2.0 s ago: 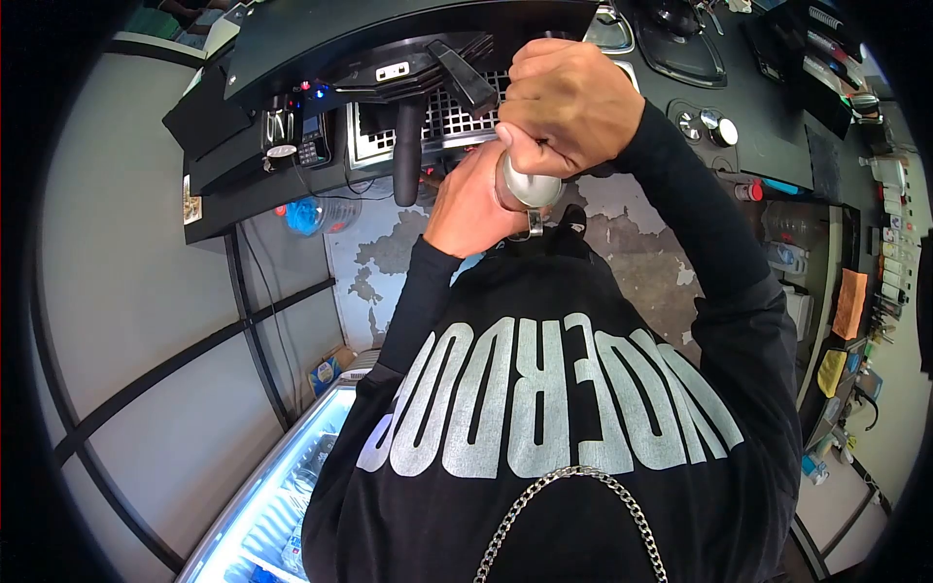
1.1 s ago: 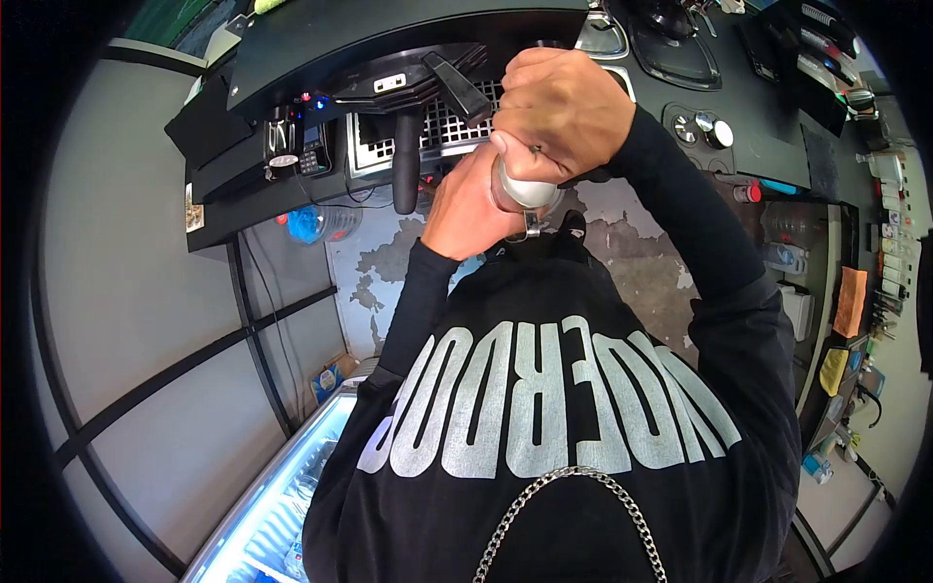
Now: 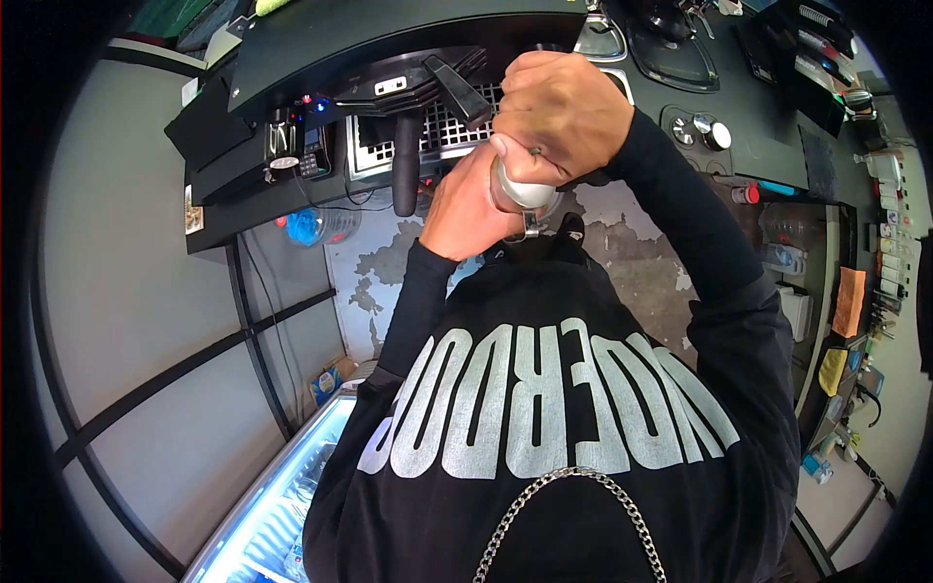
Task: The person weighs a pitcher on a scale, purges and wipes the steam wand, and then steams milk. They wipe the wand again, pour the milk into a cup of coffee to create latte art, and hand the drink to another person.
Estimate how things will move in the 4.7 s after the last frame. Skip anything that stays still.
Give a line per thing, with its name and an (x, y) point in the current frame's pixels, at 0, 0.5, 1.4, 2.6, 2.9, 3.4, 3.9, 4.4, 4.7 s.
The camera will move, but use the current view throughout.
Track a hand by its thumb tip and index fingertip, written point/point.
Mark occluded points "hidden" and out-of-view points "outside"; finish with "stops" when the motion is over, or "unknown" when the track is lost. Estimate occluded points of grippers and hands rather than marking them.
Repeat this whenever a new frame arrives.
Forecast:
right hand: (511, 141)/(520, 130) (512, 141)/(519, 131) (512, 141)/(521, 130) (513, 141)/(523, 130) (514, 140)/(523, 129) (513, 140)/(522, 129) (514, 136)/(524, 130) (513, 135)/(517, 129) (530, 132)/(528, 129)

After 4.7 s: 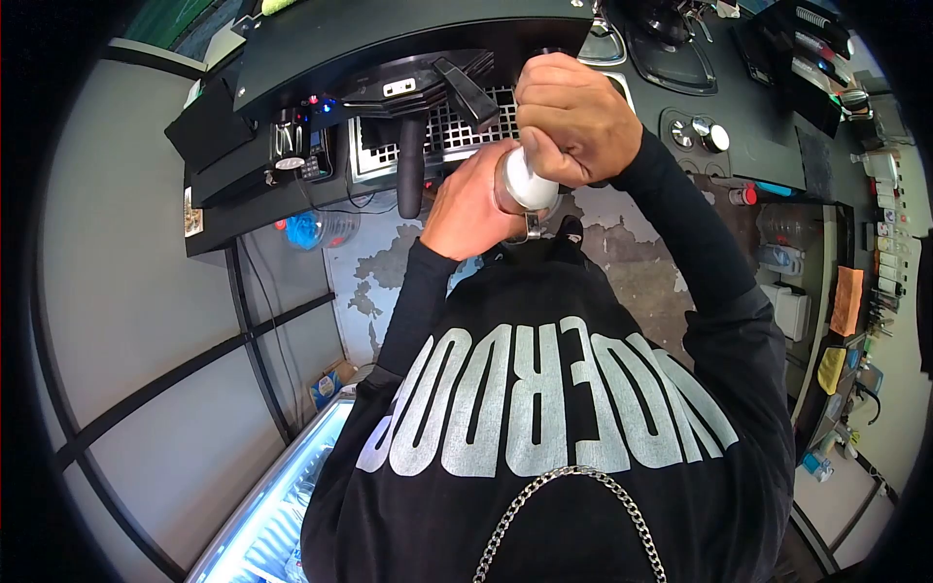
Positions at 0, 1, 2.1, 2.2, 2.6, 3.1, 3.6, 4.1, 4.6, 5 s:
small milk pitcher: (528, 184) (525, 184) (526, 185) (526, 183) (524, 181) (515, 219) (503, 296) (495, 371) (448, 369) (374, 323)
pink cloth: hidden (597, 20) (609, 77) (604, 102) (586, 131) (504, 173) (525, 214) (529, 197) (520, 205) (537, 273)
steam wand: hidden (522, 148) (522, 148) (522, 148) (522, 148) (522, 148) (530, 120) (525, 115) (526, 125) (534, 157)
left hand: (536, 217)/(519, 150) (543, 216)/(517, 147) (555, 215)/(519, 150) (552, 214)/(517, 149) (552, 217)/(514, 147) (537, 247)/(511, 193) (533, 310)/(490, 271) (528, 367)/(481, 347) (488, 371)/(433, 340) (420, 336)/(367, 284)
right hand: (537, 135)/(535, 132) (531, 121)/(557, 91) (621, 57)/(597, 56) (628, 89)/(602, 78) (616, 120)/(584, 100) (538, 167)/(515, 156) (540, 154)/(510, 158) (543, 144)/(511, 139) (541, 154)/(513, 148) (559, 236)/(539, 227)

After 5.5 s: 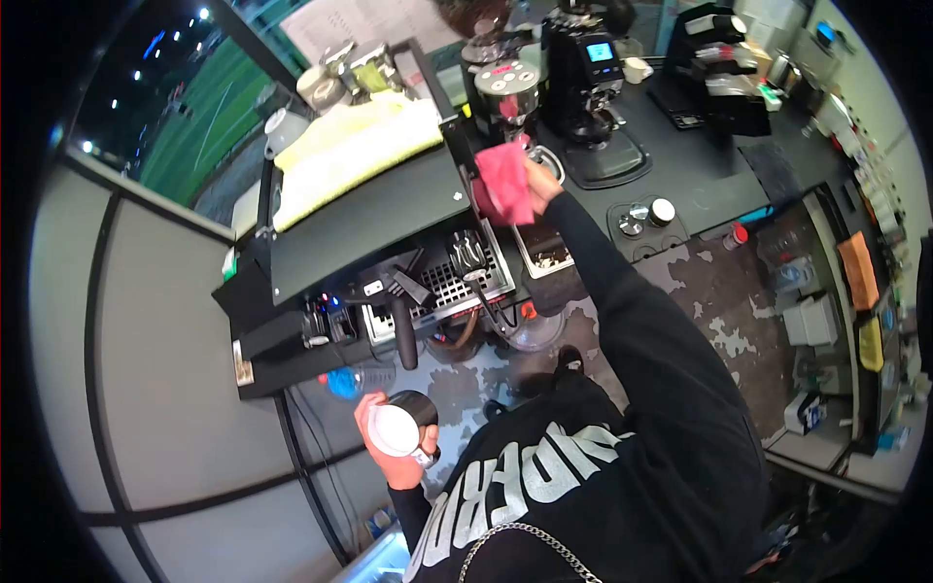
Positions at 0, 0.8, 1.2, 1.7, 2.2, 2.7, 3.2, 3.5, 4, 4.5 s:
small milk pitcher: (398, 427) (346, 452) (328, 483) (341, 495) (358, 503) (389, 507) (520, 483) (712, 420) (829, 325) (867, 291)
chrome steam knob: (466, 255) (466, 255) (466, 255) (473, 245) (482, 241) (469, 256) (469, 256) hidden hidden hidden
left hand: (437, 425)/(380, 398) (417, 444)/(369, 415) (410, 471)/(365, 438) (422, 484)/(385, 447) (432, 489)/(396, 451) (443, 481)/(418, 447) (541, 455)/(523, 411) (679, 407)/(666, 367) (780, 336)/(788, 297) (851, 302)/(868, 274)
right hand: (513, 156)/(498, 165) (468, 273)/(488, 276) (483, 259)/(497, 262) (460, 254)/(473, 265) (455, 252)/(493, 253) (450, 276)/(491, 257) (565, 309)/(553, 316) (683, 444)/(679, 433) (790, 344)/(776, 350) (841, 314)/(833, 319)

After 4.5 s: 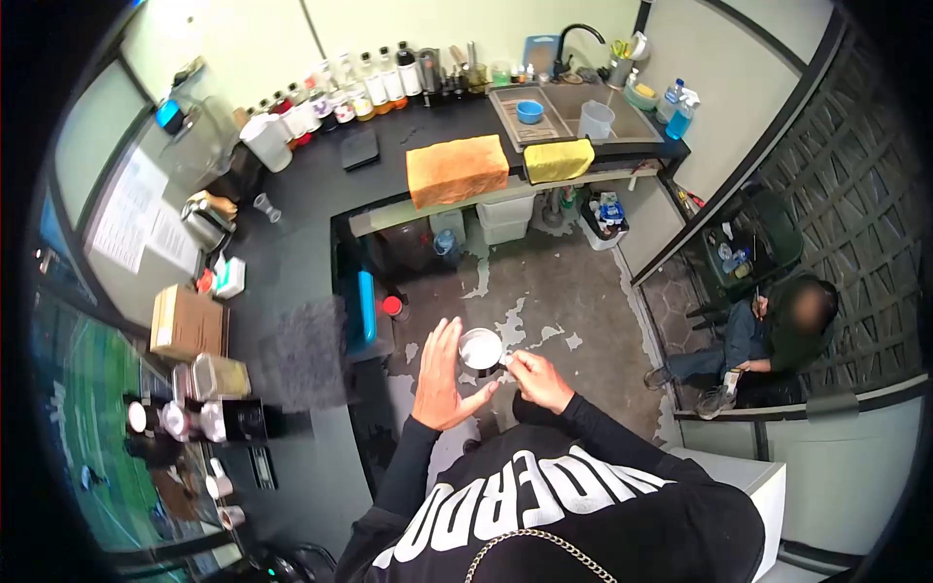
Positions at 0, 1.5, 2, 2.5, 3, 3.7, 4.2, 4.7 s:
small milk pitcher: (481, 350) (475, 111) hidden hidden hidden (464, 109) stops
left hand: (493, 386)/(453, 324) (484, 104)/(483, 100) (485, 106)/(484, 100) (483, 102)/(482, 95) (483, 107)/(482, 99) (521, 97)/(514, 94) (510, 87)/(504, 72) (506, 75)/(506, 56)
right hand: (507, 361)/(510, 374) (480, 112)/(482, 119) (479, 113)/(480, 118) (479, 112)/(479, 117) (477, 116)/(479, 120) (520, 68)/(525, 66) (526, 63)/(528, 61) (520, 83)/(516, 91)

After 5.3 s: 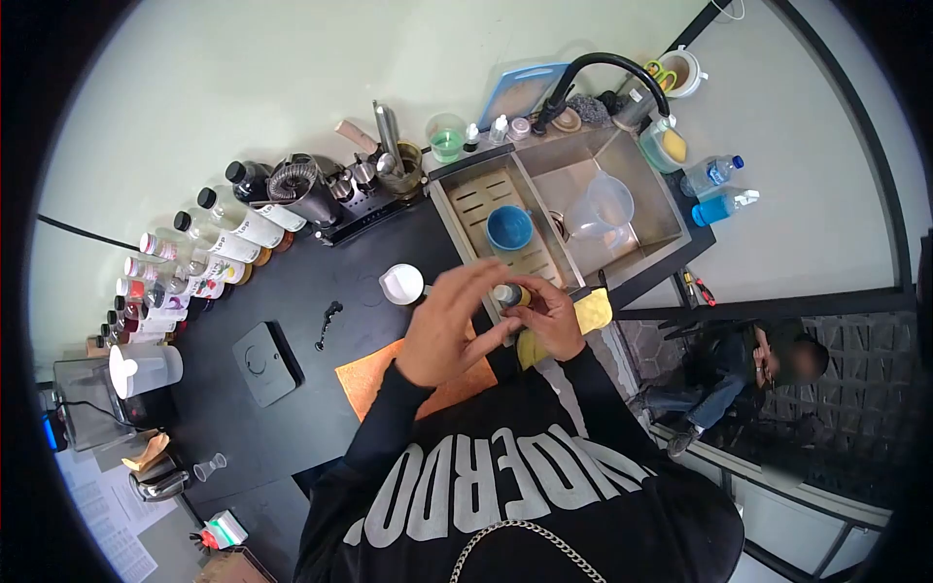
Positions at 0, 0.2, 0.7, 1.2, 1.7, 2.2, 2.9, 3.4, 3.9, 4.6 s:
small yellow-labelled dropper bottle: (513, 296) (519, 287) (521, 223) (518, 228) (524, 229) (543, 232) (502, 289) (503, 303) (549, 287) (513, 166)
small white bottle cap: (501, 293) (491, 287) (455, 345) (422, 353) (420, 352) (434, 336) (470, 290) (499, 306) (540, 286) (509, 152)
left hand: (512, 318)/(503, 277) (495, 301)/(488, 281) (470, 345)/(466, 347) (434, 352)/(438, 353) (430, 354)/(435, 351) (440, 341)/(439, 328) (470, 296)/(468, 278) (489, 317)/(499, 300) (528, 300)/(540, 258) (437, 309)/(381, 262)
right hand: (507, 313)/(507, 277) (516, 303)/(518, 270) (519, 230)/(520, 213) (519, 235)/(521, 222) (520, 235)/(523, 220) (534, 235)/(537, 233) (507, 298)/(497, 277) (511, 307)/(499, 300) (562, 281)/(530, 284) (509, 172)/(517, 153)

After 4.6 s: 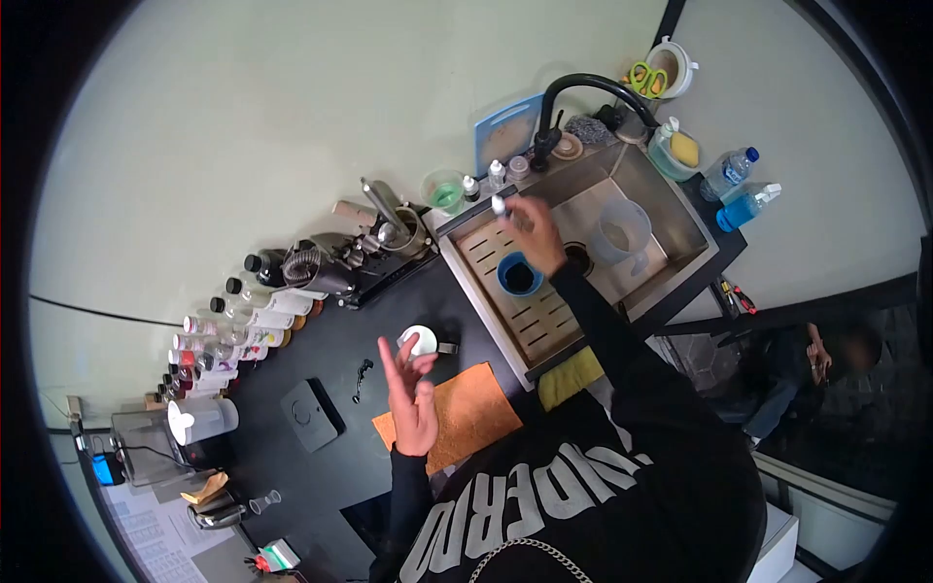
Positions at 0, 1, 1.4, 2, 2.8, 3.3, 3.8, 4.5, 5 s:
small yellow-labelled dropper bottle: (506, 216) (472, 196) stops
small white bottle cap: (497, 204) (469, 188) stops
left hand: (427, 379)/(379, 338) (412, 375)/(382, 348) (451, 346)/(446, 317) (449, 341)/(447, 312) (445, 370)/(420, 306) (442, 373)/(416, 308) stops
right hand: (502, 223)/(507, 202) (437, 359)/(443, 343) (438, 354)/(434, 353) (436, 359)/(433, 356) (431, 342)/(441, 350) (432, 344)/(440, 353) stops

